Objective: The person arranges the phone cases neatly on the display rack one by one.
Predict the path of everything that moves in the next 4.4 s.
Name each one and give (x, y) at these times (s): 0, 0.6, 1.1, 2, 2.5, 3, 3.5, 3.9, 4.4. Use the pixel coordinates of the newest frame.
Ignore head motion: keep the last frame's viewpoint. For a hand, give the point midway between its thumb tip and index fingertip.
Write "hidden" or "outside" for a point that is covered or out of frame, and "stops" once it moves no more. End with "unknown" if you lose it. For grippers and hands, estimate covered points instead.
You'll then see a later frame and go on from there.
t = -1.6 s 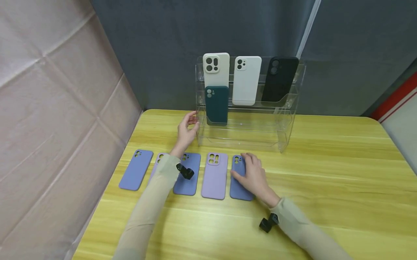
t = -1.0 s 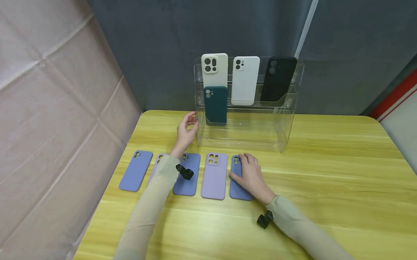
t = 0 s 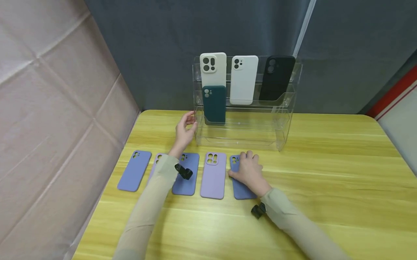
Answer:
periwinkle blue phone case: (242, 177) (247, 173) (249, 155) (248, 119) (244, 98) (244, 99) (243, 103) stops
right hand: (236, 164) (241, 158) (247, 139) (248, 101) (245, 81) (242, 83) (241, 87) stops

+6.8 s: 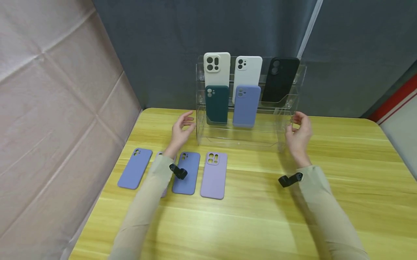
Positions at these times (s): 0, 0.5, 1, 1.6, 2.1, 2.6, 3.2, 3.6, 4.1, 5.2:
periwinkle blue phone case: (135, 168) (135, 168) (135, 168) (134, 170) (136, 167) (144, 157) (160, 143) (174, 136) (205, 125) (273, 97)
left hand: (193, 118) (159, 128) (144, 145) (142, 152) (142, 149) (149, 138) (166, 124) (181, 117) (214, 104) (287, 77)

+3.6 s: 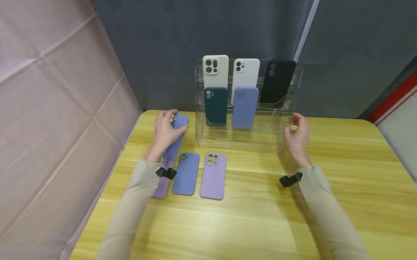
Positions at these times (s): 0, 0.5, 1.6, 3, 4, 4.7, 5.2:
periwinkle blue phone case: (173, 137) (204, 126) (270, 98) (275, 107) stops
left hand: (181, 118) (213, 106) (284, 78) (288, 89) (289, 89) (268, 95) (242, 103)

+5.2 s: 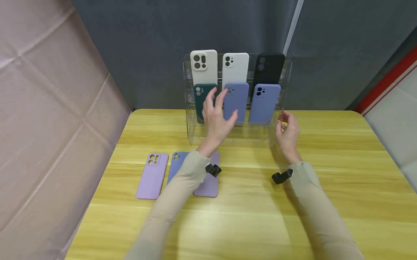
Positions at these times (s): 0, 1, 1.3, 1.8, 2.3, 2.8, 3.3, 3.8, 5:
lilac phone case: (152, 176) (152, 176) (152, 176) (152, 176) (153, 176) (153, 175) (153, 171) (158, 167) (194, 136)
left hand: (233, 99) (163, 137) (157, 147) (158, 155) (160, 157) (159, 157) (160, 153) (166, 148) (200, 118)

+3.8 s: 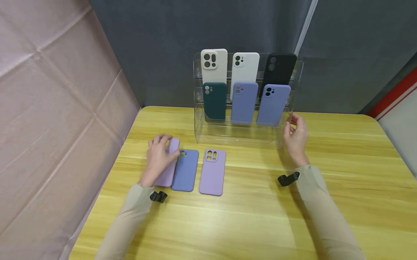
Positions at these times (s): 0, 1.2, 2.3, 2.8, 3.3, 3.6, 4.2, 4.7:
lilac phone case: (165, 162) (201, 133) (215, 116) (213, 119) (213, 121) stops
left hand: (173, 144) (208, 116) (222, 99) (220, 103) (220, 106) stops

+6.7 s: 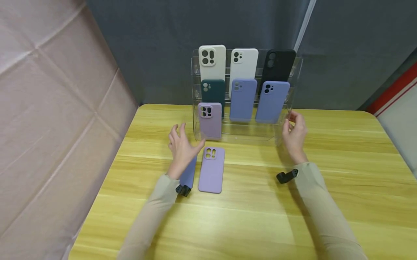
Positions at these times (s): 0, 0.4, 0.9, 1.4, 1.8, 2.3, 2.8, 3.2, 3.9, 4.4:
periwinkle blue phone case: (184, 168) (184, 168) (184, 168) (184, 169) (183, 168) (186, 164) (193, 161) (201, 157) (220, 149) (237, 134)
left hand: (194, 132) (195, 142) (194, 149) (192, 151) (193, 151) (195, 146) (202, 142) (209, 139) (229, 131) (247, 117)

